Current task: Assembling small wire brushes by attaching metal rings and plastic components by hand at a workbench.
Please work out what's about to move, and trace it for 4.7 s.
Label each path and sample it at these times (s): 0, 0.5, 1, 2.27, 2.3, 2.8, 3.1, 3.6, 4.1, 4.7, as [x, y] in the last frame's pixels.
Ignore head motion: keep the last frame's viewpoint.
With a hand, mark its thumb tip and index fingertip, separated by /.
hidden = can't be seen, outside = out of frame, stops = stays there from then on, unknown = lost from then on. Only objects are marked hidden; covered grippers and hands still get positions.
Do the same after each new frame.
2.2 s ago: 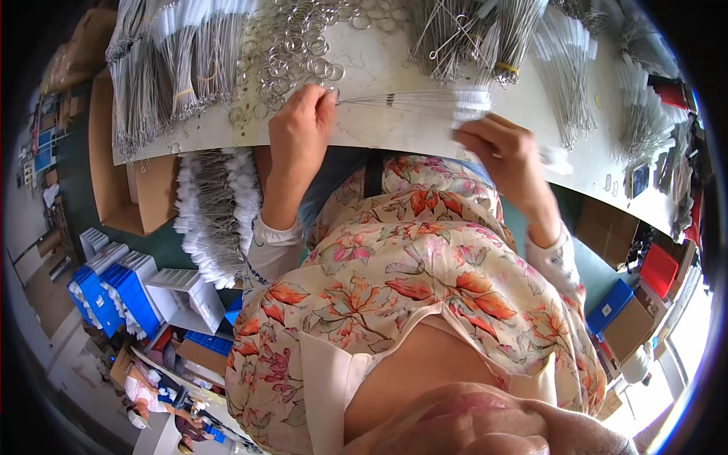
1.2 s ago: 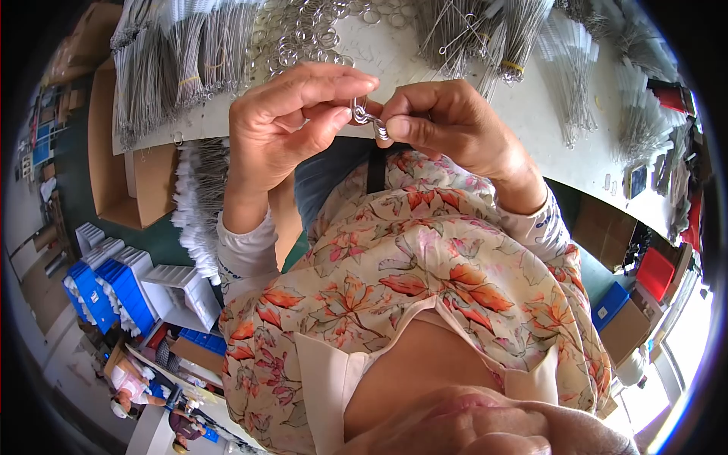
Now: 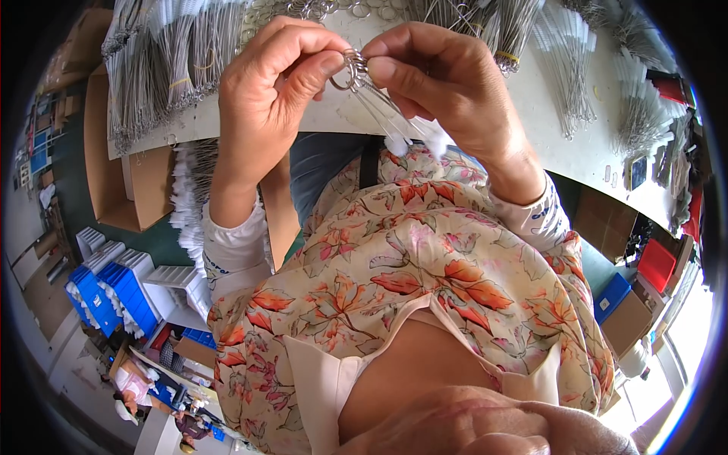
bunch of white-bristled wire brushes on a ring: [381, 114] [336, 117] [284, 139] hidden hidden hidden hidden hidden hidden hidden
small bunch of white-bristled wire brushes: [409, 118] [367, 136] [339, 142] hidden hidden hidden hidden hidden hidden hidden
metal split ring: [344, 75] [291, 90] [269, 88] hidden hidden hidden hidden hidden hidden hidden
left hand: [346, 63]/[346, 43] [265, 78]/[285, 72] [233, 84]/[265, 73] [296, 186]/[283, 174] [294, 189]/[281, 176] [270, 100]/[263, 78] outside outside unknown
right hand: [374, 72]/[368, 68] [339, 105]/[332, 93] [300, 111]/[294, 102] [357, 122]/[359, 119] [358, 123]/[359, 120] [359, 130]/[360, 127] [498, 33]/[489, 21] outside outside outside

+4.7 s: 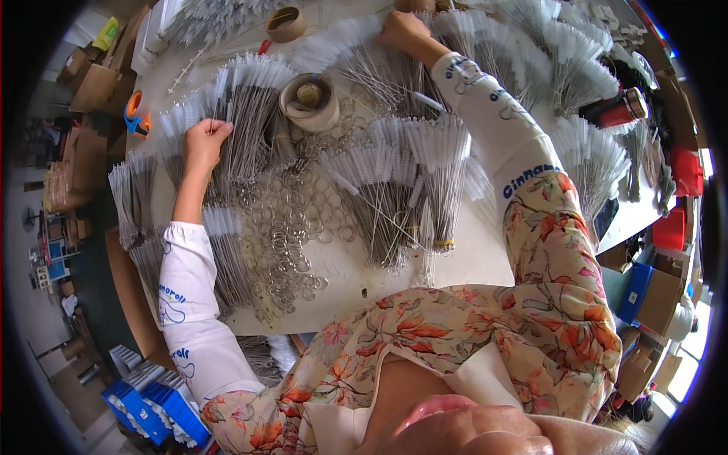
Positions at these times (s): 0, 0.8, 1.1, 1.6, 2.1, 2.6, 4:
bunch of white-bristled wire brushes: hidden hidden [193, 65] [197, 93] [319, 196] [406, 227] [349, 290]
left hand: [227, 124]/[225, 125] [215, 122]/[213, 125] [189, 95]/[188, 94] [201, 120]/[221, 115] [368, 179]/[371, 171] [365, 316]/[292, 267] [314, 296]/[322, 284]
right hand: [377, 36]/[382, 28] [530, 64]/[533, 64] [523, 61]/[530, 61] [549, 20]/[544, 19] [417, 203]/[392, 158] [400, 245]/[390, 251] [342, 313]/[337, 307]

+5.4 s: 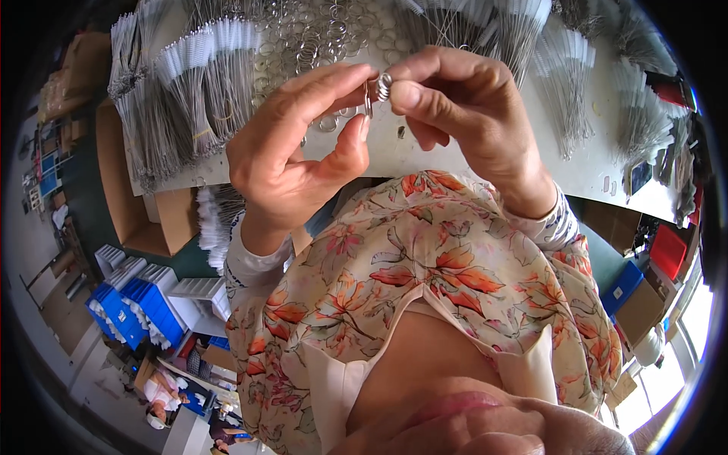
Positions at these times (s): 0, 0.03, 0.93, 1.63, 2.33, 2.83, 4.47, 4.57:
bunch of white-bristled wire brushes: [387, 89] [383, 89] [375, 109] [380, 116] [418, 142] stops
metal split ring: [367, 100] [368, 99] [345, 104] [344, 109] [331, 125] [331, 125] [331, 125] hidden
bunch of white-bristled wire brushes: hidden hidden hidden hidden hidden hidden [148, 53] [168, 29]
left hand: [364, 110]/[359, 68] [365, 109]/[360, 68] [331, 108]/[341, 73] [329, 107]/[343, 79] [235, 67]/[225, 71] [180, 67]/[186, 62] [157, 82]/[174, 72] [187, 73]/[205, 58]
right hand: [399, 96]/[388, 99] [395, 95]/[383, 98] [372, 112]/[362, 102] [373, 111]/[365, 99] [382, 84]/[377, 77] [438, 18]/[444, 15] [670, 125]/[667, 122] [684, 115]/[677, 105]

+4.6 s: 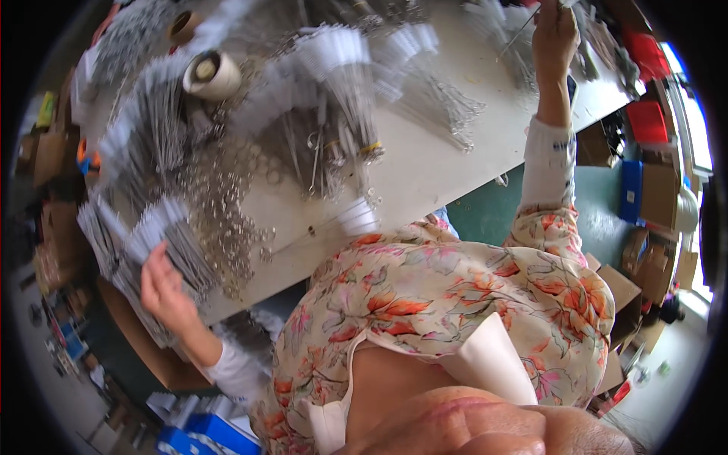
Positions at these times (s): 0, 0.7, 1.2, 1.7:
bunch of white-bristled wire brushes: [123, 231] [293, 224] [275, 219] [481, 156]
left hand: [152, 257]/[158, 240] [294, 200]/[282, 189] [278, 250]/[240, 200] [266, 240]/[259, 240]
right hand: [541, 2]/outside [258, 134]/[241, 154] [274, 223]/[273, 227] [418, 175]/[414, 175]

